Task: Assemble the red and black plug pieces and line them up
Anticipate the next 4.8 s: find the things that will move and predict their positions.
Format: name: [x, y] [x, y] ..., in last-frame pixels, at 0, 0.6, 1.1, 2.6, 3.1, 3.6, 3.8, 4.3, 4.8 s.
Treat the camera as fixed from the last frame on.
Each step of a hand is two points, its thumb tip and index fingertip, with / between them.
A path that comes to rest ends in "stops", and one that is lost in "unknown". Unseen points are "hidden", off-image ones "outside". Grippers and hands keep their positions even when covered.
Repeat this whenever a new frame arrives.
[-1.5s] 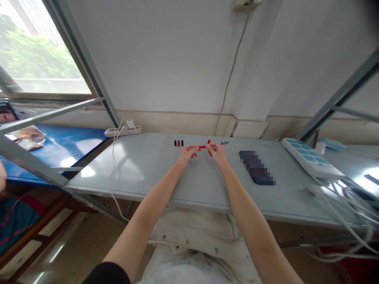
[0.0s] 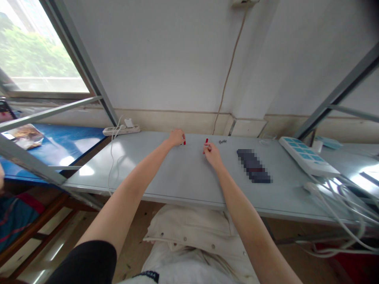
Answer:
red plug piece: [207, 140] [207, 140] [207, 140] [203, 144] [195, 142] [198, 143] [197, 143] [200, 146] [197, 147]
left hand: [184, 140]/[184, 140] [184, 140]/[184, 140] [184, 140]/[184, 140] [202, 147]/[202, 145] [193, 144]/[192, 144] [196, 145]/[194, 145] stops
right hand: [205, 147]/[203, 146] [205, 148]/[203, 146] [205, 148]/[203, 146] [207, 149]/[208, 147] [205, 147]/[206, 143] [212, 139]/[212, 141] [212, 138]/[211, 141] [204, 141]/[204, 145] [195, 150]/[196, 151]

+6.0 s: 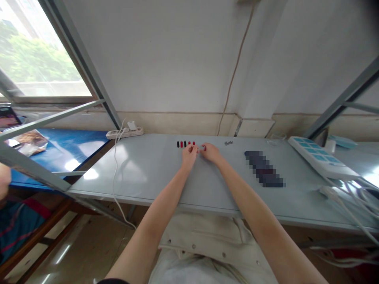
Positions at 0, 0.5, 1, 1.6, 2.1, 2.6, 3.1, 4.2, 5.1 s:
red plug piece: [194, 144] [194, 144] [194, 144] [194, 144] [194, 144] [194, 143] [208, 149] [201, 147] [206, 154]
left hand: [197, 146]/[198, 149] [207, 157]/[207, 160] [207, 158]/[208, 160] [207, 157]/[207, 160] [198, 153]/[194, 142] [197, 151]/[194, 140] [207, 150]/[207, 149] [198, 144]/[199, 146] [206, 150]/[205, 154]
right hand: [200, 150]/[201, 147] [212, 152]/[210, 154] [211, 153]/[209, 155] [210, 153]/[209, 156] [210, 154]/[208, 156] [209, 154]/[207, 156] [214, 147]/[213, 154] [214, 147]/[211, 153] [203, 158]/[203, 158]

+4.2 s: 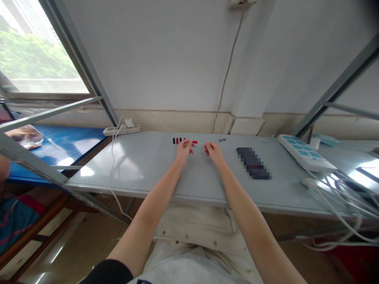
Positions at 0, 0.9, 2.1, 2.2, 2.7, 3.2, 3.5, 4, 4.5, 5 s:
red plug piece: [184, 140] [184, 140] [184, 140] [184, 140] [184, 140] [184, 140] [187, 140] [192, 141] [199, 144] [197, 143]
red plug piece: [194, 142] [199, 149] [208, 139] stops
left hand: [192, 139]/[193, 142] [199, 145]/[198, 149] [198, 150]/[199, 152] [198, 150]/[199, 152] [198, 150]/[198, 152] [197, 149]/[197, 149] [189, 146]/[186, 135] [190, 142]/[190, 141] [198, 144]/[197, 144] [194, 140]/[195, 147]
right hand: [206, 142]/[205, 148] [196, 152]/[197, 153] [207, 141]/[208, 142] [207, 142]/[207, 142] [208, 143]/[208, 143] [208, 144]/[208, 143] [209, 143]/[213, 139] [203, 142]/[202, 145] [203, 139]/[204, 149] [204, 139]/[205, 150]

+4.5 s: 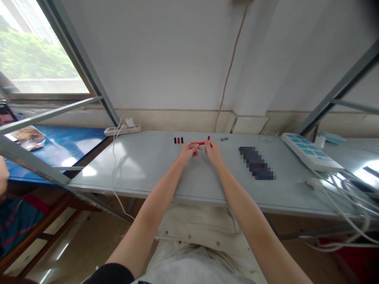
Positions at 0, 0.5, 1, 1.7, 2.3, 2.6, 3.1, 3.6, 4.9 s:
red plug piece: [201, 144] [199, 143] [199, 146] [197, 147] [212, 143] [209, 141] stops
left hand: [200, 144]/[199, 144] [196, 140]/[197, 147] [197, 142]/[196, 145] [197, 142]/[197, 147] [198, 148]/[198, 151] [198, 148]/[198, 151] [198, 149]/[199, 152] [198, 149]/[198, 152] [185, 145]/[180, 134]
right hand: [206, 139]/[207, 149] [206, 139]/[207, 149] [202, 142]/[201, 144] [197, 151]/[198, 151] [211, 146]/[212, 147] [209, 144]/[210, 145] [209, 143]/[209, 144] [210, 144]/[211, 144] [207, 146]/[205, 147]

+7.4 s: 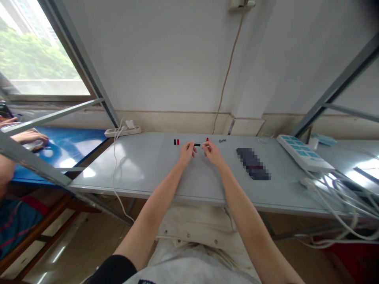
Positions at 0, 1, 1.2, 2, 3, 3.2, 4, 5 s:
black plug piece: [198, 145] [198, 150] [197, 149] [207, 144] stops
red plug piece: [178, 142] [178, 142] [178, 142] [178, 142] [178, 142] [178, 142] [178, 141] [200, 148]
left hand: [194, 142]/[194, 149] [198, 145]/[197, 149] [196, 144]/[196, 150] [197, 151]/[198, 152] [199, 152]/[200, 153] [199, 151]/[200, 153] [183, 147]/[177, 137] [200, 148]/[200, 147]
right hand: [203, 145]/[203, 147] [201, 149]/[200, 149] [197, 153]/[197, 154] [208, 147]/[209, 148] [210, 148]/[211, 148] [211, 149]/[212, 148] [208, 149]/[208, 151] [205, 144]/[206, 152]

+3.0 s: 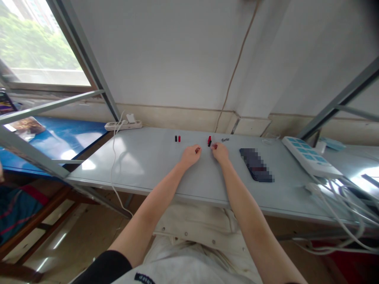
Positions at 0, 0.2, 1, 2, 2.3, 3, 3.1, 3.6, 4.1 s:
red plug piece: [179, 139] [179, 139] [179, 138] [202, 146] [203, 147] [197, 142] [196, 142] [203, 147] [209, 146]
left hand: [201, 150]/[202, 151] [201, 150]/[201, 151] [184, 144]/[179, 134] [202, 146]/[202, 145] [201, 145]/[202, 147] [200, 142]/[200, 143] [199, 141]/[198, 143] [206, 150]/[204, 150] [210, 149]/[210, 149]
right hand: [212, 147]/[213, 147] [213, 148]/[214, 147] [210, 148]/[209, 150] [208, 142]/[208, 151] [208, 142]/[209, 151] [204, 148]/[204, 147] [204, 150]/[203, 148] [216, 151]/[215, 151] [215, 151]/[215, 149]

